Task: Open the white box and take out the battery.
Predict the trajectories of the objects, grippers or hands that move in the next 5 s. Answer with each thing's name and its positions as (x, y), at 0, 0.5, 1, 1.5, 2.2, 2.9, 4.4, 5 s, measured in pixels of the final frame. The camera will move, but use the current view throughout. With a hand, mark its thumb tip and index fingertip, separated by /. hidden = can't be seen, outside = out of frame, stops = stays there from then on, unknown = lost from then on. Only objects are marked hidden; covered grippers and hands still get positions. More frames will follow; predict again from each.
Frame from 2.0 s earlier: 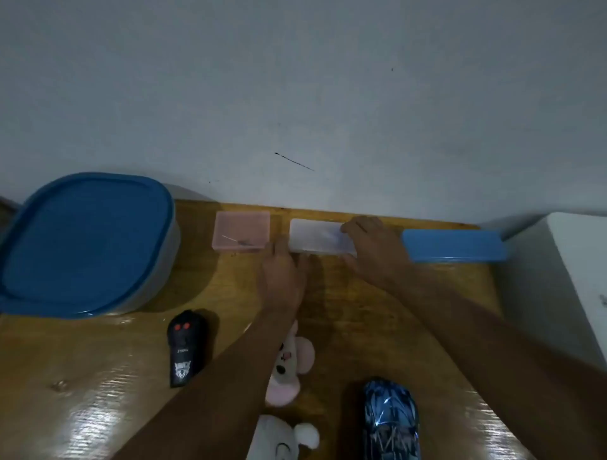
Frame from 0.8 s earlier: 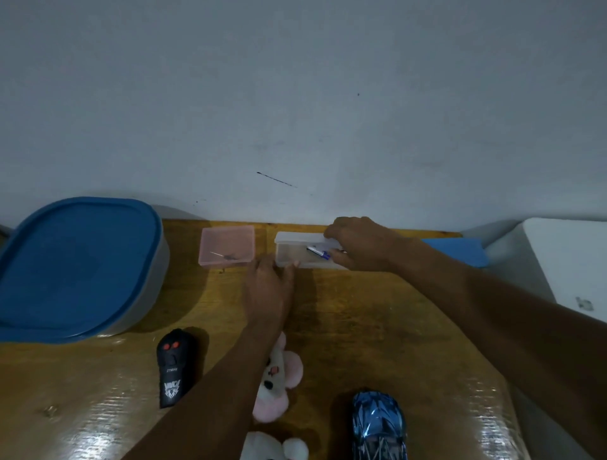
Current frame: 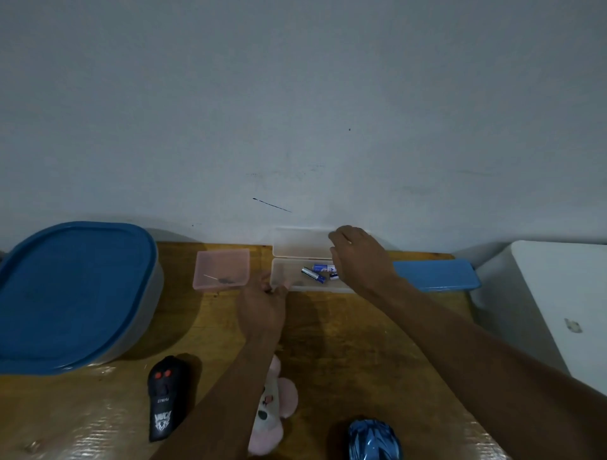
bunch of blue batteries: (321, 272) (313, 270) (304, 280) (303, 280) (297, 277) (297, 285) (314, 316) (309, 306)
left hand: (286, 281)/(271, 272) (287, 279)/(272, 269) (287, 279)/(273, 270) (279, 278)/(273, 270) (279, 280)/(275, 270) (271, 280)/(273, 272) (273, 284)/(270, 278) (274, 291)/(273, 284)
right hand: (343, 260)/(338, 244) (307, 279)/(313, 268) (305, 278)/(318, 278) (299, 284)/(304, 277) (303, 276)/(310, 279) (285, 285)/(289, 277) (293, 336)/(298, 318) (367, 240)/(377, 234)

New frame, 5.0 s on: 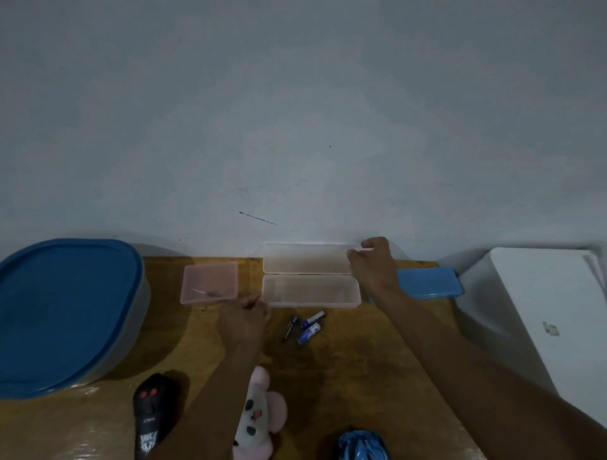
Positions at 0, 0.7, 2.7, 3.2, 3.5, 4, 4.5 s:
left hand: (263, 303)/(262, 296) (271, 289)/(271, 290) (186, 299)/(198, 297) unknown
right hand: (352, 250)/(362, 244) (352, 304)/(352, 306) (205, 306)/(226, 292) unknown

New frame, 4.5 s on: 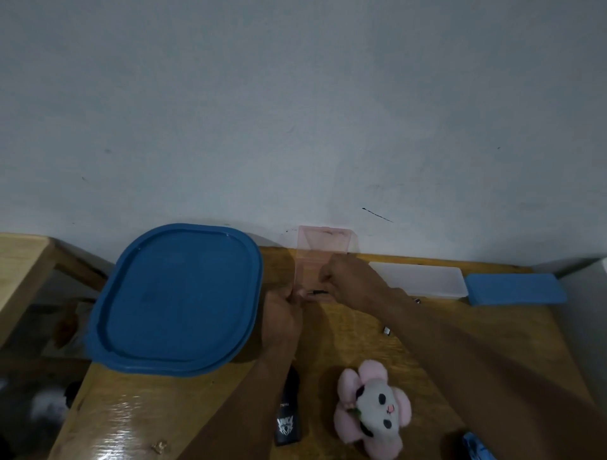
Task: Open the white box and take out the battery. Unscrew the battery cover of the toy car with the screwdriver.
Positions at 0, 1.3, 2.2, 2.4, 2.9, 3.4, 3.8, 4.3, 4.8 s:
small black screwdriver: (318, 292) (566, 435) outside outside outside outside outside outside outside
blue toy car: (476, 448) (476, 448) (467, 458) outside (501, 451) outside outside (554, 452) (565, 449)
left hand: (298, 288)/(303, 296) outside/(478, 425) outside/(496, 451) outside outside outside/(521, 451) outside/(570, 437) outside/(597, 424) outside
right hand: (326, 282)/(319, 278) (557, 425)/(532, 416) outside outside outside outside outside outside outside

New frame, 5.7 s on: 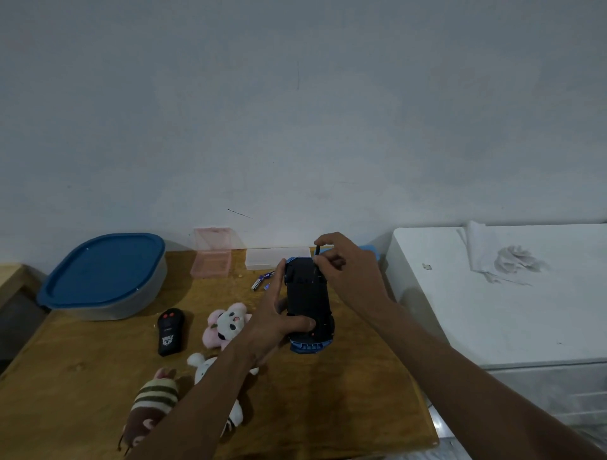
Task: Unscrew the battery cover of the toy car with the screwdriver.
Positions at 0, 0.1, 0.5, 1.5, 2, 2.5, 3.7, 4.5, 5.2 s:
small black screwdriver: (317, 255) (317, 255) (315, 261) (311, 258) (318, 261) (380, 340) (406, 405) stops
blue toy car: (309, 304) (309, 305) (306, 306) (306, 303) (305, 310) (338, 358) (341, 358) (317, 320) (315, 322)
black battery cover: (308, 301) (308, 301) (308, 301) (308, 301) (308, 301) (308, 301) (308, 301) (315, 313) (313, 314)
left hand: (314, 328)/(291, 260) (314, 329)/(292, 261) (310, 330)/(289, 262) (310, 328)/(288, 261) (310, 334)/(288, 267) (348, 385)/(324, 317) (349, 386)/(323, 319) (319, 345)/(299, 279) (317, 348)/(298, 283)
right hand: (315, 255)/(317, 243) (313, 252)/(319, 244) (317, 250)/(317, 237) (314, 249)/(309, 239) (321, 254)/(314, 241) (373, 326)/(373, 317) (389, 356)/(390, 350) (315, 308)/(307, 290) (318, 304)/(309, 290)

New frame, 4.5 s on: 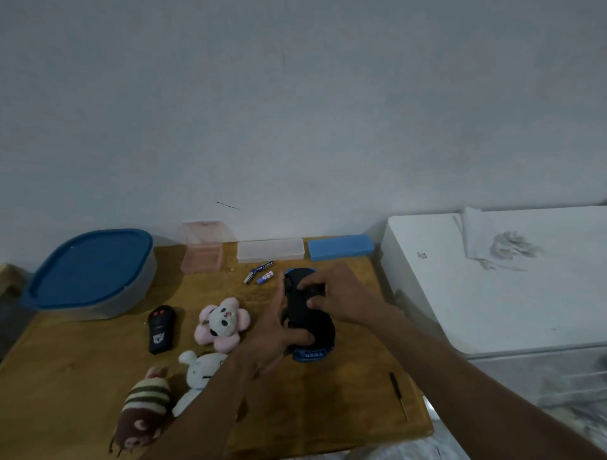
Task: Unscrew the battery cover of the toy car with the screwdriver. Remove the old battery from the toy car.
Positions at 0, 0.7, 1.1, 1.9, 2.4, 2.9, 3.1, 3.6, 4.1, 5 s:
blue toy car: (309, 315) (307, 317) (304, 319) (316, 349) (326, 367) (321, 351) (317, 334) (304, 308) (303, 307) (315, 337)
black battery cover: (305, 309) (304, 310) (301, 309) (371, 361) (372, 395) stops
blue and white battery: hidden hidden hidden (334, 344) (334, 344) (334, 344) (334, 344) (301, 294) (307, 278) (339, 290)
blue and white battery: hidden hidden hidden (334, 353) (334, 353) (334, 353) (334, 353) (334, 353) (334, 353) (313, 325)
left hand: (311, 341)/(290, 273) (309, 343)/(289, 277) (306, 345)/(288, 277) (317, 380)/(302, 310) (330, 398)/(308, 325) (326, 383)/(302, 312) (326, 364)/(298, 294) (314, 335)/(284, 267) (309, 331)/(287, 267) (316, 358)/(309, 285)
right hand: (307, 302)/(298, 284) (309, 298)/(300, 285) (314, 300)/(295, 286) (381, 347)/(364, 341) (383, 382)/(360, 371) (360, 340)/(354, 337) (330, 310)/(327, 315) (315, 292)/(316, 294) (321, 273)/(318, 271) (307, 320)/(294, 317)

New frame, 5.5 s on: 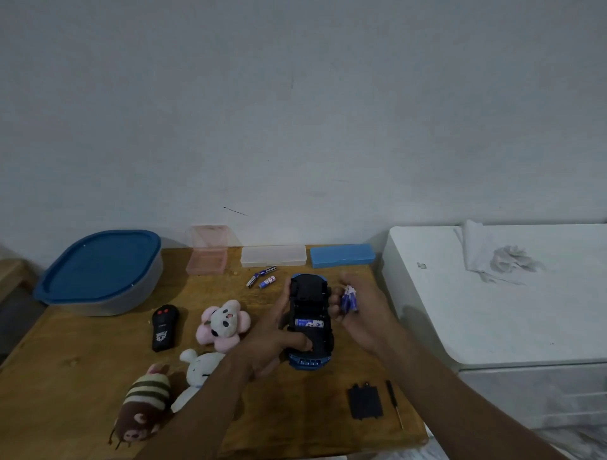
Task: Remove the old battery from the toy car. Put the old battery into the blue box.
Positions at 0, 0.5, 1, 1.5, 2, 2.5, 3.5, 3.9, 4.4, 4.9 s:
blue toy car: (309, 321) (304, 313) (304, 317) (305, 333) (310, 374) (307, 370) (292, 384) stops
blue and white battery: (353, 298) (344, 300) (335, 303) (355, 315) (372, 350) (385, 356) (414, 307) (390, 254) (379, 248) (379, 247)
blue and white battery: (345, 302) (346, 306) (347, 311) (348, 316) (365, 353) (376, 358) (404, 311) hidden hidden hidden
blue and white battery: (309, 323) (305, 317) (299, 316) (343, 312) (361, 345) (372, 351) (407, 306) hidden hidden hidden
left hand: (309, 348)/(299, 279) (311, 338)/(278, 274) (311, 342)/(282, 274) (308, 364)/(295, 297) (321, 401)/(300, 338) (315, 399)/(306, 353) (336, 293)/(328, 272) (343, 260)/(339, 239) (335, 255)/(340, 239) (337, 254)/(340, 252)
right hand: (339, 277)/(335, 283) (323, 303)/(321, 314) (309, 306)/(316, 305) (339, 294)/(339, 296) (349, 328)/(350, 331) (356, 335)/(356, 341) (384, 286)/(382, 298) (374, 264)/(374, 272) (365, 259)/(370, 256) (364, 260)/(367, 257)

